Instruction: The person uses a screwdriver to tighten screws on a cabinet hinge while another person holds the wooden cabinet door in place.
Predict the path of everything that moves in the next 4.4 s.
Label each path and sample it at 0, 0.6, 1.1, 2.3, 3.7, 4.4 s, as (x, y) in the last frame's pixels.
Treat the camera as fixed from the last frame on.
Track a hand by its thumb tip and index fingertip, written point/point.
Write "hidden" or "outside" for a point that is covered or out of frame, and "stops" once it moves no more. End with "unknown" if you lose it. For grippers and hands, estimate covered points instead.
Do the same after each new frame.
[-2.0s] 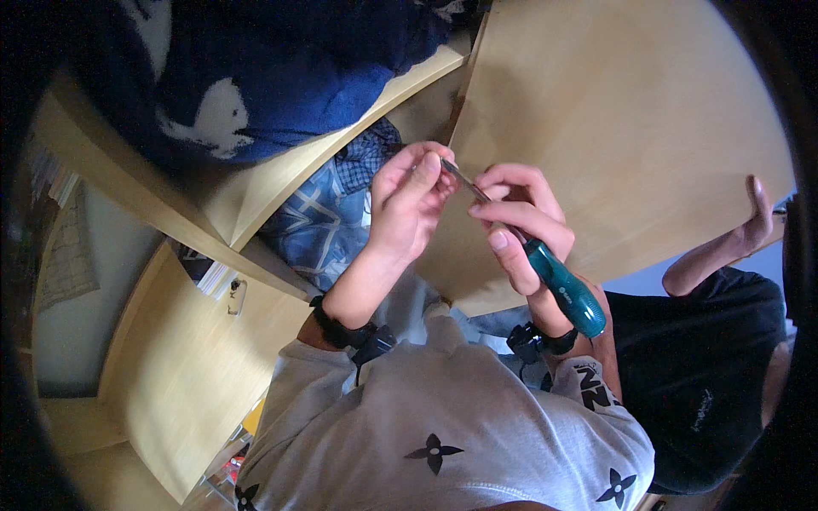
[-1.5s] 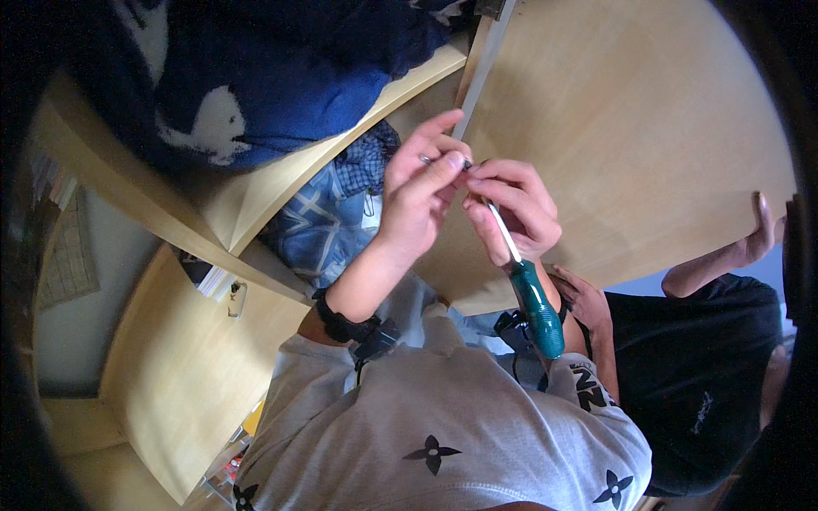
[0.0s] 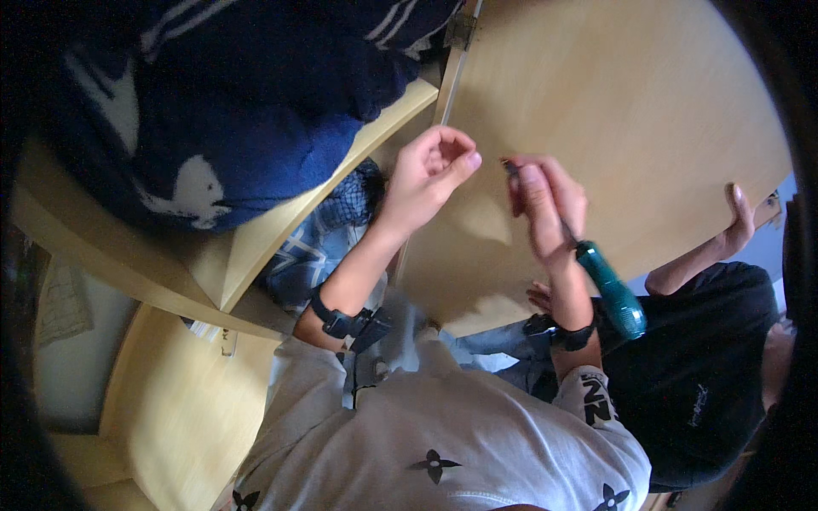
green-handled screwdriver: (587, 253) (650, 203) (639, 201) (636, 213) (593, 43) (558, 27)
small metal screw: (505, 162) (583, 95) (578, 97) (584, 98) (483, 16) (481, 21)
metal cabinet hinge: (460, 32) (460, 32) (482, 42) (462, 35) (469, 30) (476, 30)
left hand: (474, 158)/(472, 144) (467, 91)/(468, 65) (480, 91)/(469, 66) (464, 49)/(470, 64) (480, 50)/(478, 58) (488, 54)/(488, 56)
right hand: (525, 164)/(510, 163) (605, 108)/(595, 99) (593, 112)/(590, 100) (600, 123)/(597, 106) (500, 7)/(498, 20) (488, 14)/(490, 15)

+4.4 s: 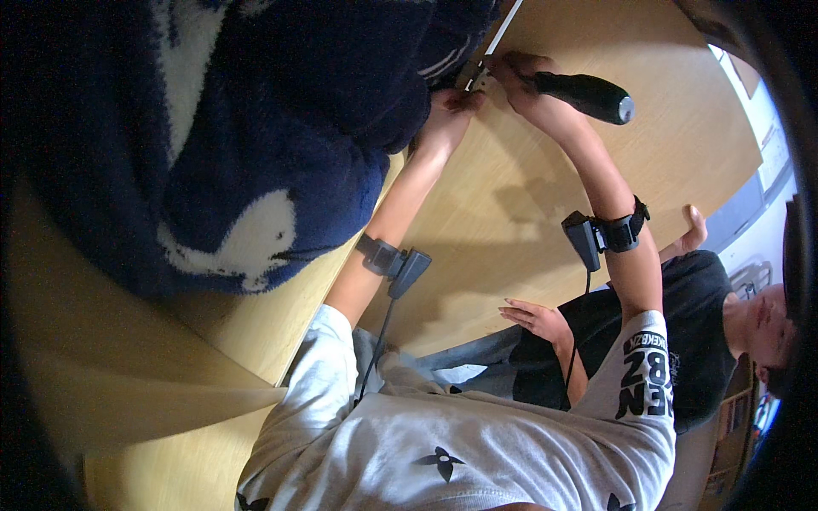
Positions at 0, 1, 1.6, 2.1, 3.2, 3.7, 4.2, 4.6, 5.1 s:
green-handled screwdriver: (557, 86) (450, 122) (434, 110) (436, 128) (418, 109) (423, 99) stops
left hand: (480, 99)/(478, 100) (459, 123)/(451, 107) (456, 127)/(439, 107) (446, 125)/(397, 109) (391, 107)/(369, 110) (398, 104)/(356, 105) (404, 97)/(355, 94) (399, 95)/(352, 92) (405, 105)/(354, 104)
right hand: (500, 67)/(497, 66) (472, 93)/(478, 90) (476, 91)/(479, 87) (457, 126)/(466, 117) (428, 120)/(432, 96) (441, 104)/(447, 81) (433, 101)/(441, 67) (422, 106)/(423, 76) (429, 105)/(438, 79)

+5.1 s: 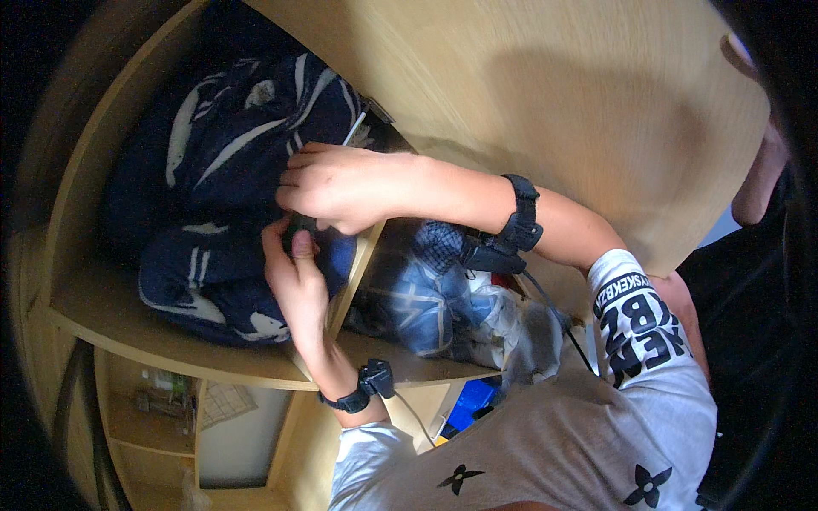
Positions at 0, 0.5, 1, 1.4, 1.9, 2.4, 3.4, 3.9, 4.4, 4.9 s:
green-handled screwdriver: (313, 195) (305, 215) (302, 216) (306, 208) (303, 208) (300, 211) hidden hidden hidden hidden
left hand: (300, 223)/(299, 223) (302, 232)/(283, 219) (301, 229)/(280, 215) (302, 227)/(288, 212) (303, 225)/(281, 213) (296, 228)/(286, 216) (347, 256)/(302, 236) (373, 412)/(374, 410) (377, 386)/(378, 387) (366, 391)/(366, 391)
right hand: (309, 212)/(298, 195) (318, 211)/(299, 197) (327, 209)/(314, 198) (335, 204)/(318, 195) (328, 201)/(311, 195) (324, 215)/(314, 203) (353, 160)/(321, 156) unknown

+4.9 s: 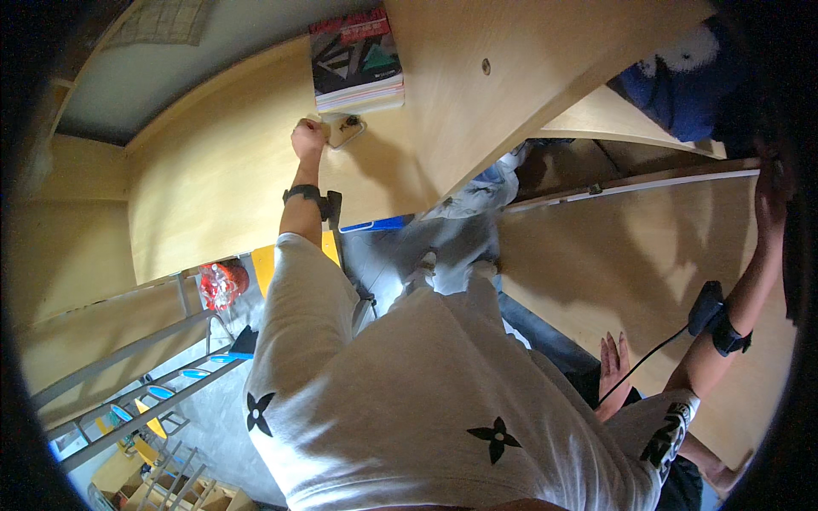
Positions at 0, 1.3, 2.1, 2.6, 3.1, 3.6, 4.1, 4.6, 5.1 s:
green-handled screwdriver: hidden (596, 347) (689, 263) (729, 220) (728, 207) (729, 214) (729, 226) (733, 226) (758, 262)
small metal screw: hidden (485, 203) (710, 161) (755, 159) (754, 150) (758, 152) (758, 158) (760, 155) (758, 173)
left hand: (316, 125)/(315, 125) (465, 194)/(485, 192) (706, 151)/(716, 163) (753, 153)/(753, 154) (745, 161)/(753, 147) (752, 170)/(756, 150) (753, 176)/(759, 155) (756, 173)/(759, 149) (754, 172)/(763, 168)
right hand: (761, 157)/(764, 136) (586, 383)/(629, 379) (662, 296)/(681, 295) (716, 232)/(727, 224) (713, 222)/(726, 215) (715, 229)/(725, 231) (715, 240)/(726, 244) (719, 239)/(732, 240) (747, 275)/(762, 261)

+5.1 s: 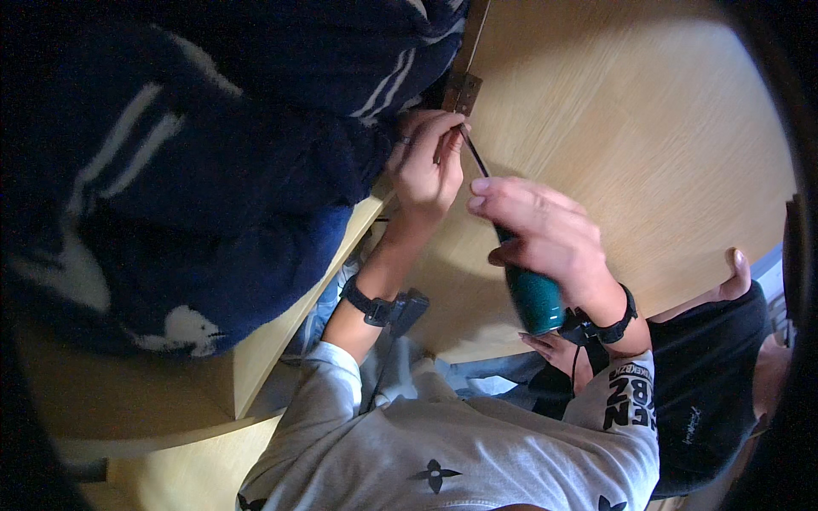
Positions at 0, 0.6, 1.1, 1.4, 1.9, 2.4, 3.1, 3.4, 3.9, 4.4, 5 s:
green-handled screwdriver: (510, 235) (596, 33) (507, 5) outside outside outside outside (513, 0) (658, 168) (646, 191) (617, 169)
small metal screw: (460, 125) (513, 90) (466, 74) (470, 61) (476, 67) (478, 67) (484, 51) (484, 69) (514, 186) (507, 224) (497, 198)
left hand: (458, 129)/(458, 114) (456, 99)/(454, 86) (450, 94)/(449, 85) (454, 94)/(451, 86) (441, 92)/(437, 87) (438, 91)/(438, 88) (457, 99)/(454, 96) (455, 97)/(453, 96) (470, 155)/(469, 146) (493, 199)/(490, 187) (483, 178)/(485, 170)

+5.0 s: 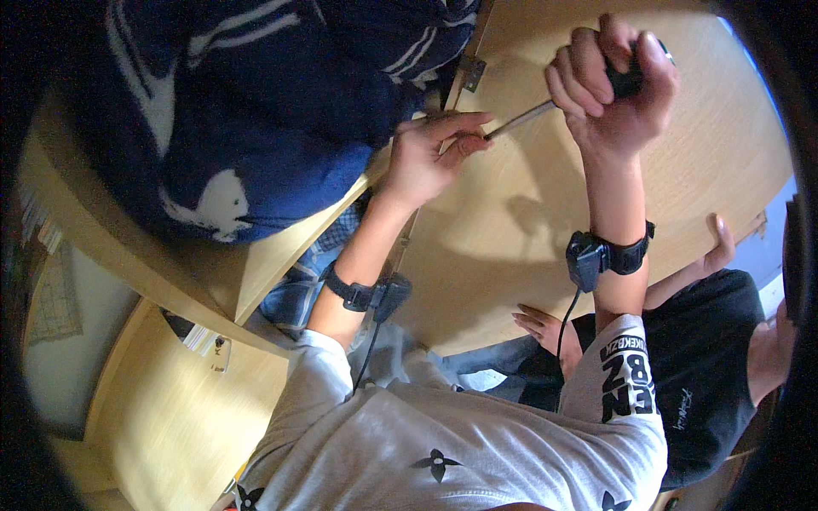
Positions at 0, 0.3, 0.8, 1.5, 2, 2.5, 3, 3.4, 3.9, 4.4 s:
green-handled screwdriver: (567, 98) (407, 185) (394, 135) (386, 124) (380, 115) (377, 116) (378, 131) (370, 119) (379, 131) (391, 146)
small metal screw: (487, 137) (480, 110) (471, 79) (478, 78) hidden hidden hidden hidden hidden hidden
left hand: (481, 137)/(483, 131) (478, 130)/(471, 96) (470, 111)/(456, 76) (402, 170)/(389, 134) (364, 134)/(339, 110) (349, 137)/(341, 109) (344, 125)/(335, 124) (369, 138)/(347, 129) (385, 114)/(357, 99) (396, 162)/(351, 133)
right hand: (657, 46)/(623, 73) (389, 232)/(409, 182) (353, 198)/(358, 140) (390, 153)/(375, 112) (416, 125)/(382, 99) (398, 128)/(377, 101) (392, 135)/(372, 112) (400, 136)/(376, 122) unknown

